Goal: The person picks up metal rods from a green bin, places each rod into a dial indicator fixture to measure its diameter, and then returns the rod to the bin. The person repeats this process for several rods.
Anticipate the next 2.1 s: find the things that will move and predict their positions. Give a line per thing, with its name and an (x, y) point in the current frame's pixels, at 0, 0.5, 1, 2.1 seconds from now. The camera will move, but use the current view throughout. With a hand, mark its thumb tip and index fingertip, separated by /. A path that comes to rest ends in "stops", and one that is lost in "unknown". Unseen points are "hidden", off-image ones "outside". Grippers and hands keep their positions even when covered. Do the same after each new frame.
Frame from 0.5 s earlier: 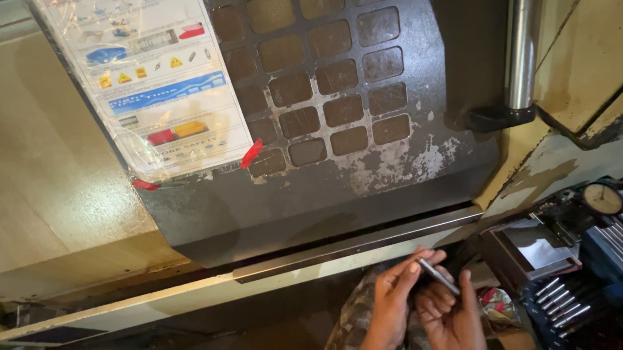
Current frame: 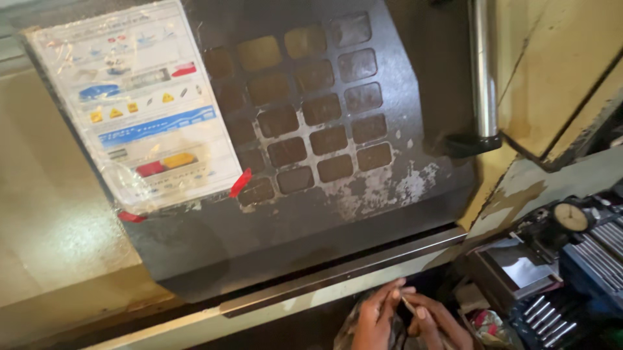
small shiny metal rod: (409, 305) (417, 285) hidden (510, 221)
left hand: (396, 289)/(402, 280) (410, 279)/(420, 273) (424, 281)/(425, 281) (500, 113)/(479, 103)
right hand: (424, 309)/(411, 299) (431, 307)/(428, 290) (442, 308)/(439, 292) (519, 212)/(509, 201)

